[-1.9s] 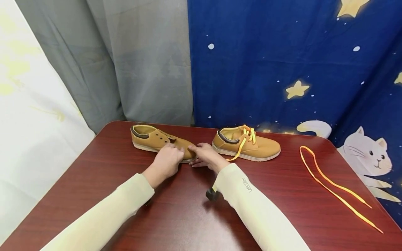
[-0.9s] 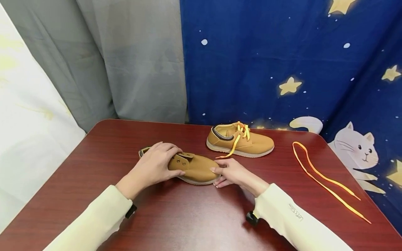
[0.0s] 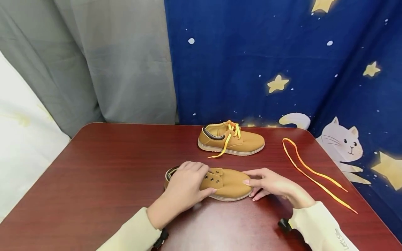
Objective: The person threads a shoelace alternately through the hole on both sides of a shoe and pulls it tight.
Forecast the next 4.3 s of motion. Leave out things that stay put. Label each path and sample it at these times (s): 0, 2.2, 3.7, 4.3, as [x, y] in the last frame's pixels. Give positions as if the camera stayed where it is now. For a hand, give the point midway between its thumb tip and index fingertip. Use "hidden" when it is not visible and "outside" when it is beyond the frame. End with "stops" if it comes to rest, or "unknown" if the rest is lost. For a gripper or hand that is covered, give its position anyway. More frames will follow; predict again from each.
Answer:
yellow-orange shoelace: [305, 171] [305, 169] [290, 152] [284, 149]
left hand: [207, 183] [219, 184] [216, 170] [217, 172]
right hand: [238, 178] [330, 197] [247, 170] [225, 161]

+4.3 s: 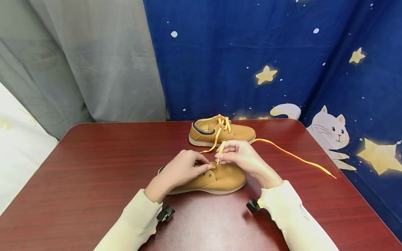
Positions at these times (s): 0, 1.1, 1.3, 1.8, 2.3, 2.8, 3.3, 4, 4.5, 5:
yellow-orange shoelace: [269, 142] [266, 141] [265, 140] [265, 141] [265, 141] [265, 140] [264, 141] [259, 144] stops
left hand: [207, 167] [202, 161] [200, 162] [208, 167] [204, 167] [204, 169] [203, 175] [202, 178] [202, 178] [201, 183]
right hand: [214, 156] [206, 158] [207, 158] [207, 159] [210, 161] [209, 163] [210, 162] [213, 170] [207, 172] [206, 172]

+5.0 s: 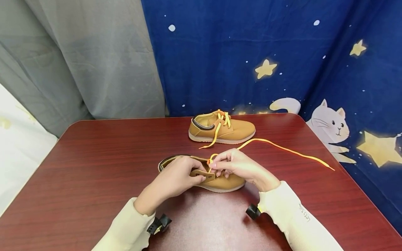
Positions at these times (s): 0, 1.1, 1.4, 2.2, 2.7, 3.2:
yellow-orange shoelace: [260, 139] [260, 140] [260, 140] [261, 140] [260, 139] [252, 147]
left hand: [202, 179] [200, 176] [204, 175] [211, 178] [209, 178] [205, 199]
right hand: [206, 169] [206, 172] [208, 173] [210, 177] stops

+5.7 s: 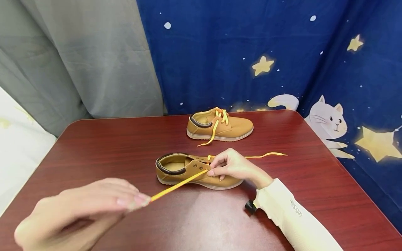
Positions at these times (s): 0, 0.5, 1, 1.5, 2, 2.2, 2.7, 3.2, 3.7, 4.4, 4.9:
right hand: [205, 174] [205, 174] [225, 155] [262, 151] [264, 158] [266, 160] [264, 159] [244, 154] [231, 152] [212, 155] [203, 164]

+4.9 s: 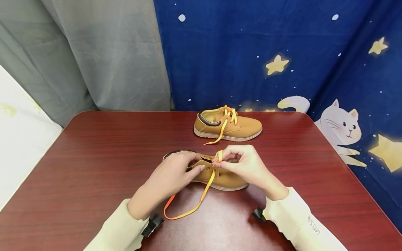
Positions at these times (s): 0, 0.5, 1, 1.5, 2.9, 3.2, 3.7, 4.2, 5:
left hand: [199, 166] [193, 162] [193, 165] [197, 170] [166, 152] [157, 150] [139, 147] [123, 143] [133, 142]
right hand: [212, 164] [209, 169] [210, 173] [207, 173] [219, 172] [218, 174] [214, 174] stops

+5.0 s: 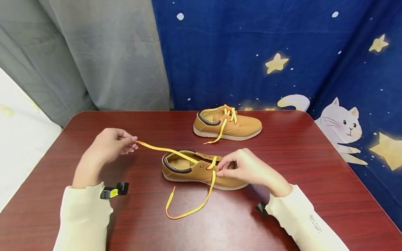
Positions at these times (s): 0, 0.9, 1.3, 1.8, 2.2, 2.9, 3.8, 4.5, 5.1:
yellow-orange shoelace: [213, 169] [213, 161] [214, 161] [213, 169] [214, 169] [214, 171] [214, 172] [191, 209] [208, 184]
left hand: [132, 142] [169, 150] [169, 150] [169, 150] [169, 151] [169, 149] [199, 155] stops
right hand: [214, 174] [193, 183] [183, 190] [174, 192] [171, 196] [171, 198] [172, 198] [176, 191] [197, 162]

